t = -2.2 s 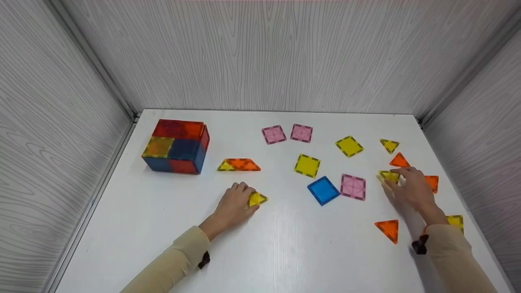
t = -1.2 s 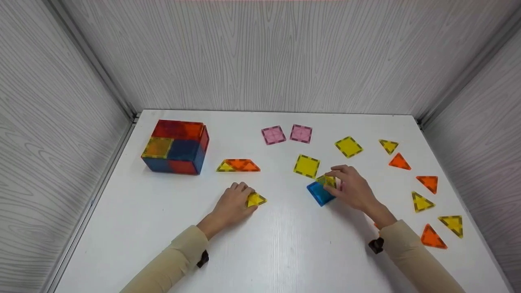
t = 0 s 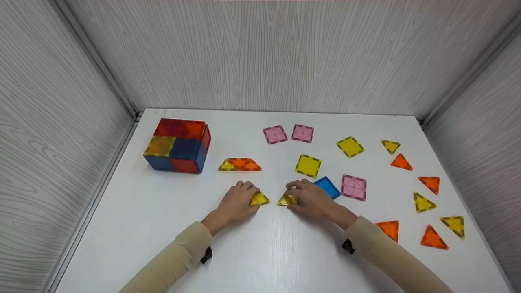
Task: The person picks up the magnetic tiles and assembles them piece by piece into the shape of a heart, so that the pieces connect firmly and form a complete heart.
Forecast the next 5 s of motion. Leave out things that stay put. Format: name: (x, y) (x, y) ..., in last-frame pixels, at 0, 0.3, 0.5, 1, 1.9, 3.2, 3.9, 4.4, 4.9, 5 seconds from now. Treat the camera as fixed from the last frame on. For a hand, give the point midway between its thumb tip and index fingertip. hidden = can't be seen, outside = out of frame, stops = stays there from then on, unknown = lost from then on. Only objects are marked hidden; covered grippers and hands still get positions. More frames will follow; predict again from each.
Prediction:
yellow triangle tile: (287, 200) (289, 196) (286, 194) (276, 194) (278, 193) (277, 194) (277, 193) (276, 194) (273, 196) (272, 196)
orange triangle tile: (391, 230) (391, 230) (391, 230) (391, 230) (391, 230) (389, 229) (369, 213) (319, 207) (293, 202) (292, 201)
left hand: (257, 194) (259, 195) (262, 195) (266, 193) (269, 192) (269, 193) (269, 193) (268, 194) (265, 197) (264, 197)
right hand: (282, 198) (285, 195) (283, 193) (274, 193) (303, 194) (384, 226) (362, 211) (316, 205) (290, 201) (288, 201)

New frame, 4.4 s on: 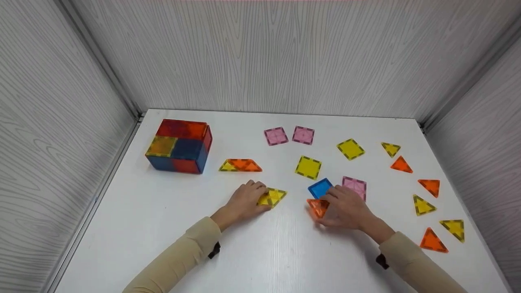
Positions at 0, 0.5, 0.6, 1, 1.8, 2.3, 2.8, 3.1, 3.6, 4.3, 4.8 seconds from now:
yellow triangle tile: (265, 199) (263, 201) (263, 201) (263, 201) (262, 202) (258, 201) (243, 194) (237, 188) (229, 185) stops
yellow triangle tile: (276, 195) (273, 197) (272, 197) (272, 196) (272, 197) (268, 196) (253, 190) (246, 185) (239, 183) stops
orange triangle tile: (318, 208) (293, 202) (291, 202) (289, 202) (282, 202) (278, 203) (263, 196) (256, 189) (249, 185) stops
left hand: (268, 195) (265, 198) (264, 198) (265, 198) (266, 196) (261, 195) (242, 187) (234, 181) (227, 179) stops
right hand: (316, 207) (290, 203) (288, 202) (282, 202) (278, 197) (273, 196) (261, 187) (254, 182) (247, 179) (257, 179) (304, 180)

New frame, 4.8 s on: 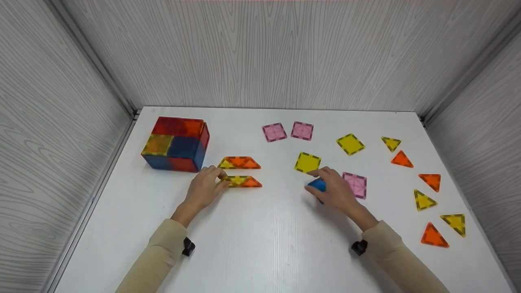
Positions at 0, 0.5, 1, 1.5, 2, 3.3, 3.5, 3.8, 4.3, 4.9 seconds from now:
yellow triangle tile: (423, 201) (423, 201) (423, 201) (414, 196) (349, 191) (265, 213) stops
orange triangle tile: (401, 160) (401, 160) (401, 160) (401, 160) (401, 160) (401, 160) (401, 160) (396, 160) (399, 159) (371, 161)
left hand: (225, 177) (225, 177) (225, 177) (225, 177) (225, 177) (258, 202) (265, 206) (268, 209) stops
right hand: (304, 176) (376, 182) (415, 198) (407, 194) (344, 191) (324, 172) (358, 158) (382, 152) (389, 156) (360, 160)

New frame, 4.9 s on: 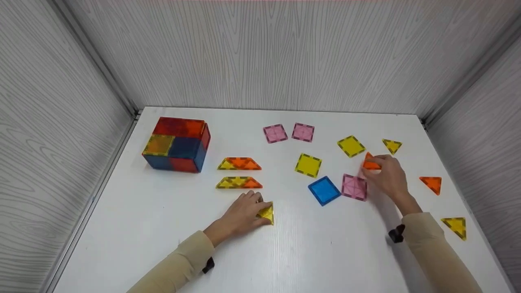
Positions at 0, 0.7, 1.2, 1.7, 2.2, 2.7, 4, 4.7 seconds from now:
orange triangle tile: (371, 163) (285, 203) (284, 206) (285, 207) (285, 206) (285, 206) (278, 209) (281, 210)
yellow triangle tile: (392, 146) (392, 146) (392, 146) (392, 146) (391, 143) (387, 152) (316, 203) (291, 217)
right hand: (361, 162) (279, 205) (297, 188) (359, 152) (380, 149) (379, 155) (316, 201) (290, 220)

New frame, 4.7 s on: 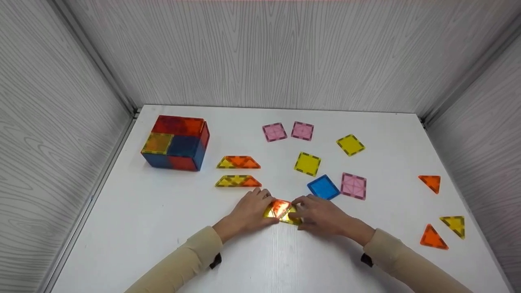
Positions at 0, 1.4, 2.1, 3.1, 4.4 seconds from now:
yellow triangle tile: (270, 212) (220, 201) stops
orange triangle tile: (280, 208) (235, 202) stops
yellow triangle tile: (291, 216) (249, 202) stops
orange triangle tile: (432, 238) (432, 238) (432, 238) (430, 239) (311, 215)
left hand: (274, 206) (225, 199) stops
right hand: (289, 219) (242, 199) (314, 205) (415, 230) (299, 211)

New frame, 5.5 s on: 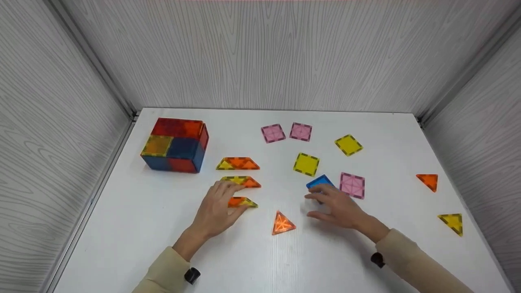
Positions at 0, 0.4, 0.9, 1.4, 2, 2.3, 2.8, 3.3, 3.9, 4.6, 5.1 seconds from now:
orange triangle tile: (429, 181) (429, 181) (429, 181) (429, 179) (415, 175) (385, 176) (317, 215) (297, 220) stops
yellow triangle tile: (453, 222) (453, 222) (453, 222) (453, 222) (453, 222) (453, 222) (453, 222) (453, 222) (453, 222) (453, 220) (433, 209)
left hand: (245, 193) (277, 214) (281, 221) stops
right hand: (303, 203) (367, 175) (411, 164) (421, 172) (406, 170) (377, 173) (309, 212) (292, 219) (391, 189) (448, 214) (425, 203)

